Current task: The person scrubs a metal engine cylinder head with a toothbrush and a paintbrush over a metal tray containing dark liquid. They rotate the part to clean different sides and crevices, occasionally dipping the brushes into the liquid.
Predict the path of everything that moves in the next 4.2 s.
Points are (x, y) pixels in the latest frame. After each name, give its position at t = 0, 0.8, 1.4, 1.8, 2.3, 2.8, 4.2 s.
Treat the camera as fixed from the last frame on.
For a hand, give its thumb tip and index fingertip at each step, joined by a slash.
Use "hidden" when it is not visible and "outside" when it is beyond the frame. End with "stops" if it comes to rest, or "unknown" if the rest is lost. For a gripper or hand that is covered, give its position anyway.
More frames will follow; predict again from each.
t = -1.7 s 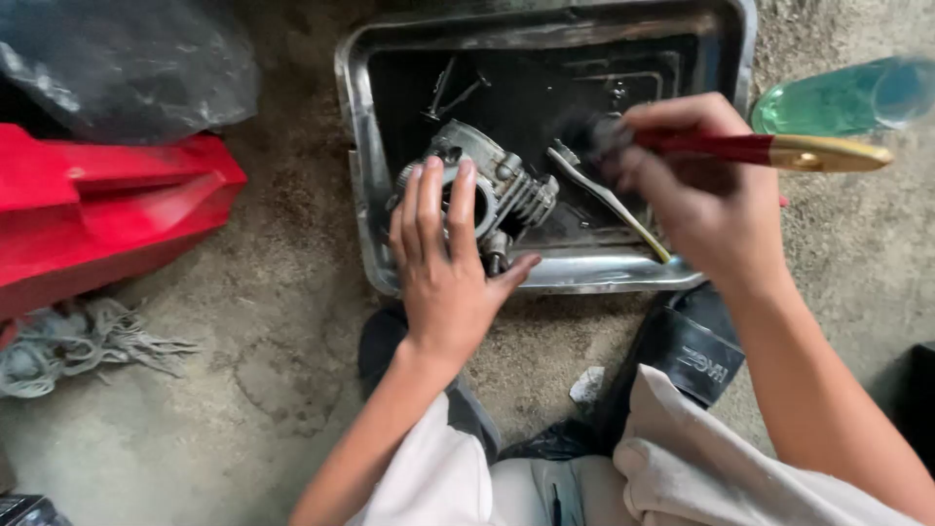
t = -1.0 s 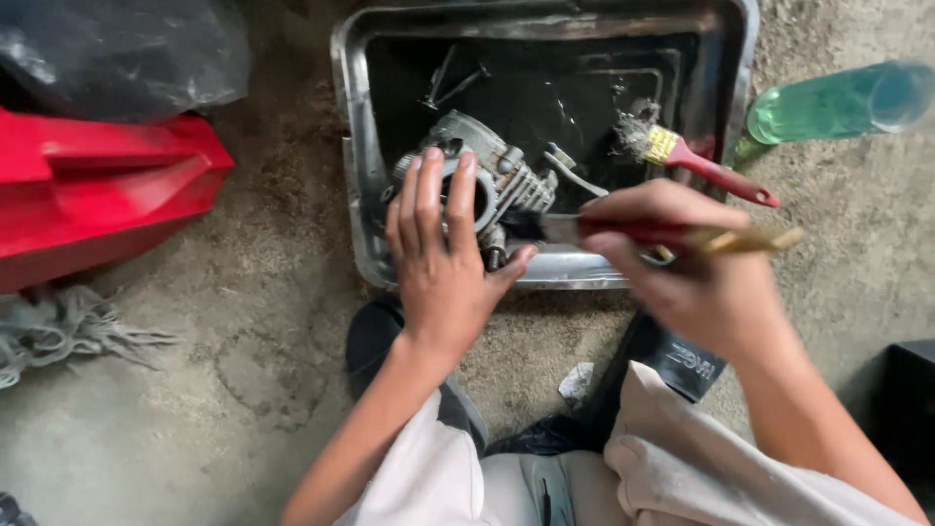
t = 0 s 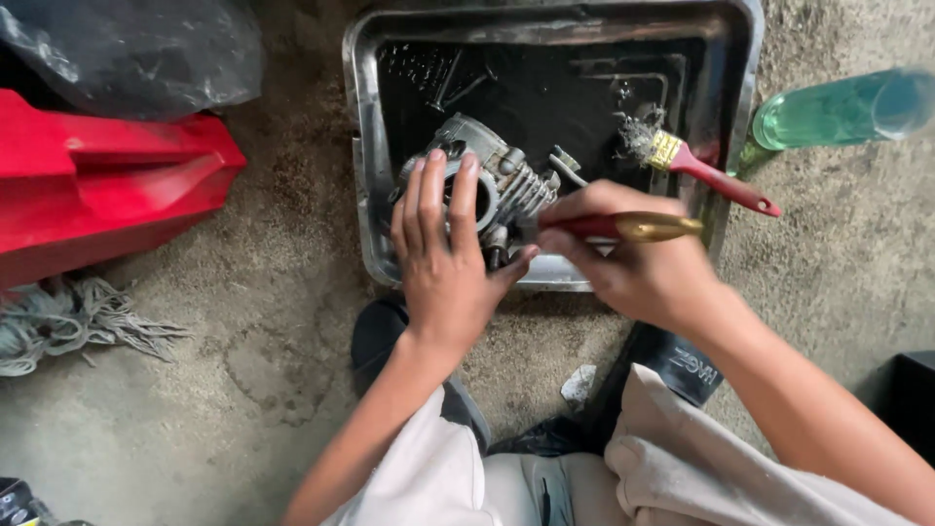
red paintbrush with gold tip and black bristles: (592, 226) (621, 221) (618, 215) (623, 219) (683, 174) (633, 142) (625, 203)
left hand: (548, 239)/(468, 163) (529, 248)/(463, 158) (547, 243)/(455, 153) (543, 243)/(454, 156) (542, 243)/(457, 161) (541, 243)/(470, 164) (535, 255)/(462, 160)
right hand: (547, 246)/(546, 221) (564, 241)/(580, 218) (559, 234)/(574, 213) (566, 231)/(578, 201) (609, 182)/(624, 151) (568, 157)/(583, 157) (569, 215)/(571, 225)

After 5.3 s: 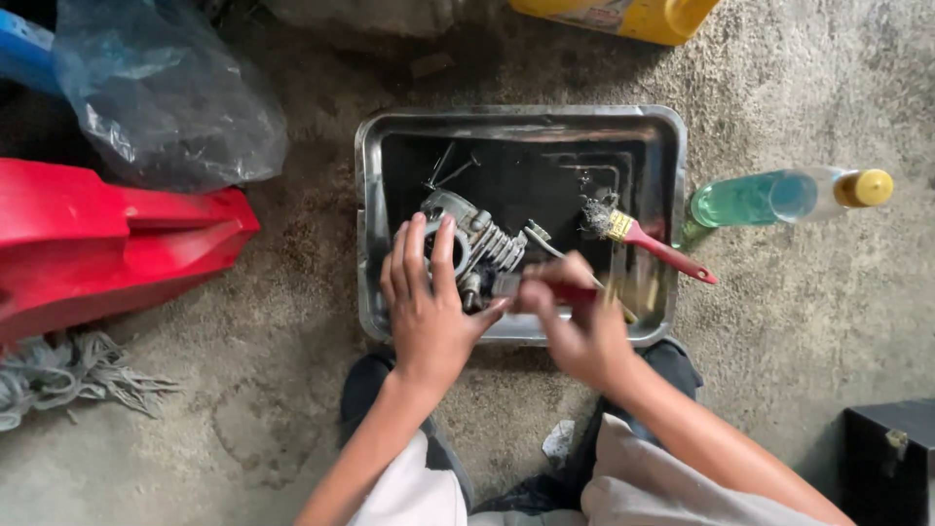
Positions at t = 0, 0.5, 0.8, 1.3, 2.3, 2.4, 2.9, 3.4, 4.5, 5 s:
metal engine cylinder head: (465, 248) (451, 246) (445, 250) (435, 258) (449, 265) (452, 263) (437, 274) (449, 281) (436, 281) (445, 283)
red paintbrush with gold tip and black bristles: (555, 292) (556, 341) (580, 259) stops
white and yellow toothbrush: (579, 269) (579, 269) (579, 269) (577, 259) (537, 330) (537, 324) (500, 326) (522, 305) (519, 313) (545, 334)
left hand: (516, 300)/(450, 221) (509, 293)/(422, 224) (502, 295)/(414, 229) (509, 288)/(401, 240) (478, 331)/(446, 217) (486, 319)/(438, 223) (489, 323)/(439, 249) (492, 328)/(449, 268) (480, 321)/(454, 277) (495, 311)/(438, 270)
right hand: (517, 289)/(518, 275) (578, 369)/(545, 333) (618, 302)/(611, 284) (616, 310)/(621, 277) (574, 388)/(540, 330) (569, 387)/(535, 323) (597, 399)/(554, 341) (617, 395)/(570, 344) (579, 391)/(549, 344) (607, 409)/(571, 364)

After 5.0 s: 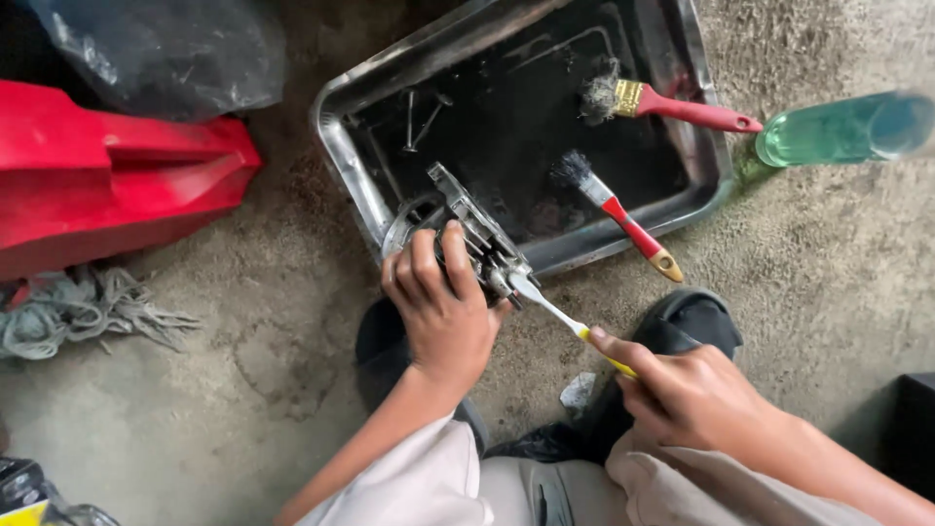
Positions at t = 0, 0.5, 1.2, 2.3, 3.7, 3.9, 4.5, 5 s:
metal engine cylinder head: (460, 240) (458, 239) (469, 221) (478, 211) (467, 205) (469, 207) (439, 196) (430, 211)
white and yellow toothbrush: (573, 324) (550, 304) (549, 245) (541, 287) (546, 221) (547, 221) (553, 249) (531, 255)
left hand: (516, 273)/(452, 225) (507, 291)/(461, 225) (488, 281)/(453, 179) (482, 287)/(477, 152) (487, 272)/(447, 143) (530, 275)/(444, 149) (428, 189)/(383, 129) (373, 222)/(372, 150)
right hand: (634, 387)/(599, 337) (601, 367)/(567, 314) (621, 282)/(571, 249) (556, 343)/(550, 298) (581, 282)/(564, 240) (569, 287)/(560, 237) (568, 304)/(560, 264) (552, 306)/(542, 264)

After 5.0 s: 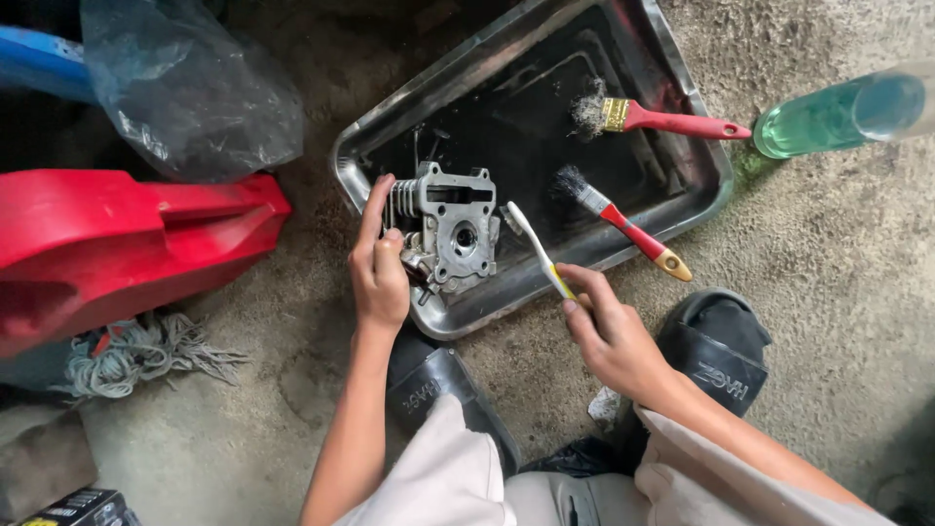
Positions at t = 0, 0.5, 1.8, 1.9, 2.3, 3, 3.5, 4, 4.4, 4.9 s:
red paintbrush with gold tip and black bristles: (622, 224) (622, 224) (622, 224) (622, 224) (616, 226) (592, 234) (499, 252) (497, 316) (522, 260) (548, 236)
white and yellow toothbrush: (545, 260) (499, 313) (564, 257) (555, 249) (490, 213) stops
left hand: (395, 243)/(390, 182) (368, 222)/(369, 167) (378, 230)/(384, 176) (381, 232)/(385, 176) (385, 231)/(389, 175) (387, 231)/(392, 174) (390, 235)/(392, 175) (393, 237)/(399, 179) (395, 235)/(395, 177) (393, 230)/(393, 170)
right hand: (571, 307)/(557, 268) (530, 348)/(504, 294) (601, 334)/(581, 274) (597, 321)/(582, 266) (658, 259)/(681, 235) (564, 240)/(566, 223) (489, 262)/(485, 244) (497, 327)/(490, 317) (507, 267)/(502, 250) (533, 239)/(530, 229)

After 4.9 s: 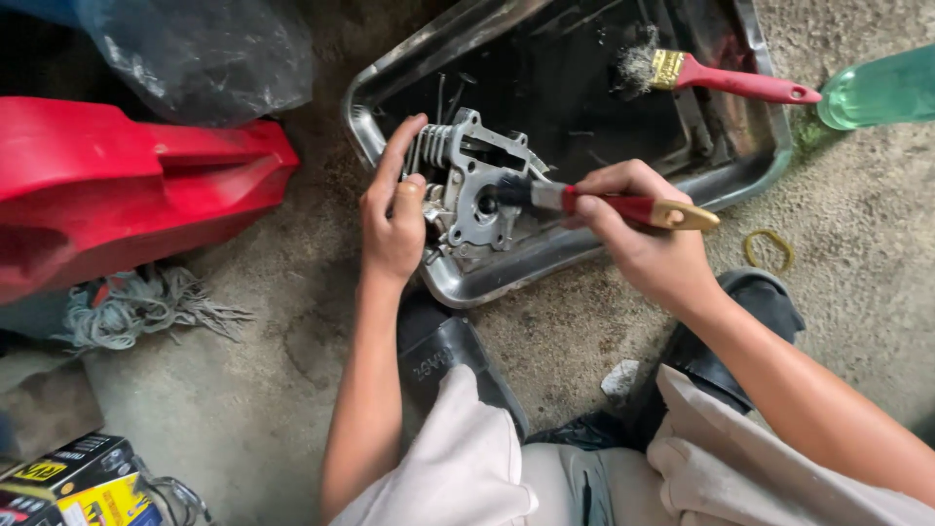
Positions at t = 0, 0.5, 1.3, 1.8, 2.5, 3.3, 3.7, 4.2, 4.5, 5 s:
red paintbrush with gold tip and black bristles: (602, 203) (594, 213) (580, 212) (624, 194) (623, 207) (608, 214) (635, 205) (643, 200) (622, 225) (612, 265)
left hand: (416, 190)/(419, 122) (432, 190)/(440, 126) (432, 184)/(443, 126) (442, 190)/(451, 128) (433, 188)/(432, 115) (445, 191)/(442, 119) (437, 191)/(436, 124) (439, 193)/(436, 123) (439, 195)/(439, 127) (438, 197)/(437, 132)
right hand: (573, 206)/(571, 194) (556, 218)/(553, 208) (538, 229)/(537, 211) (587, 197)/(586, 178) (616, 214)/(601, 197) (575, 223)/(575, 217) (603, 212)/(605, 209) (602, 205)/(602, 202) (593, 226)/(592, 223) (590, 264)/(584, 261)

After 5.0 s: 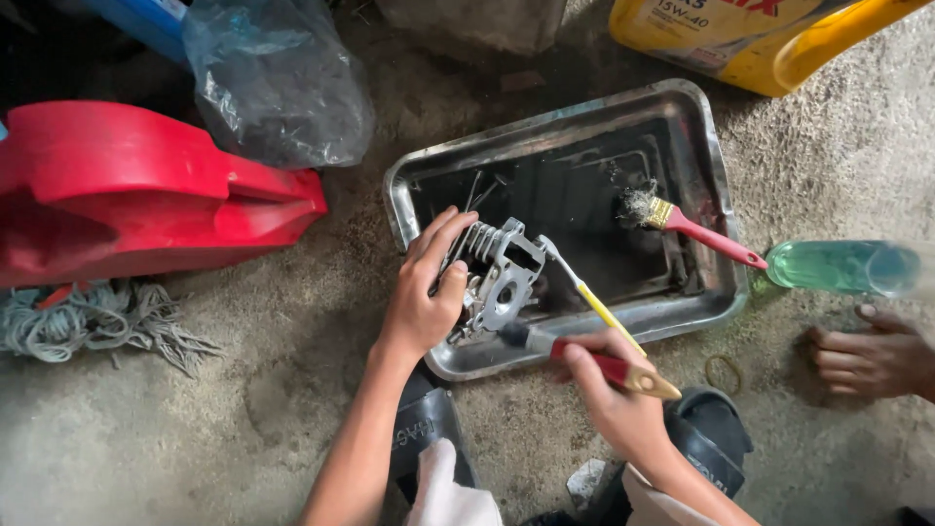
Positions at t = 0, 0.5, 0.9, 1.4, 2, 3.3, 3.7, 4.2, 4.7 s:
red paintbrush with gold tip and black bristles: (587, 358) (568, 370) (595, 309) (578, 316) (505, 232) (599, 274) (604, 285) (590, 294) (596, 286)
left hand: (458, 271)/(471, 219) (457, 269)/(470, 218) (459, 268)/(476, 216) (460, 267)/(474, 215) (501, 318)/(474, 218) (494, 310)/(479, 217) stops
right hand: (573, 353)/(567, 350) (546, 375)/(548, 368) (571, 312)/(572, 297) (555, 317)/(553, 310) (486, 264)/(486, 252) (579, 261)/(582, 260) (581, 274)/(588, 271) (574, 297)/(578, 287) (565, 292)/(573, 277)

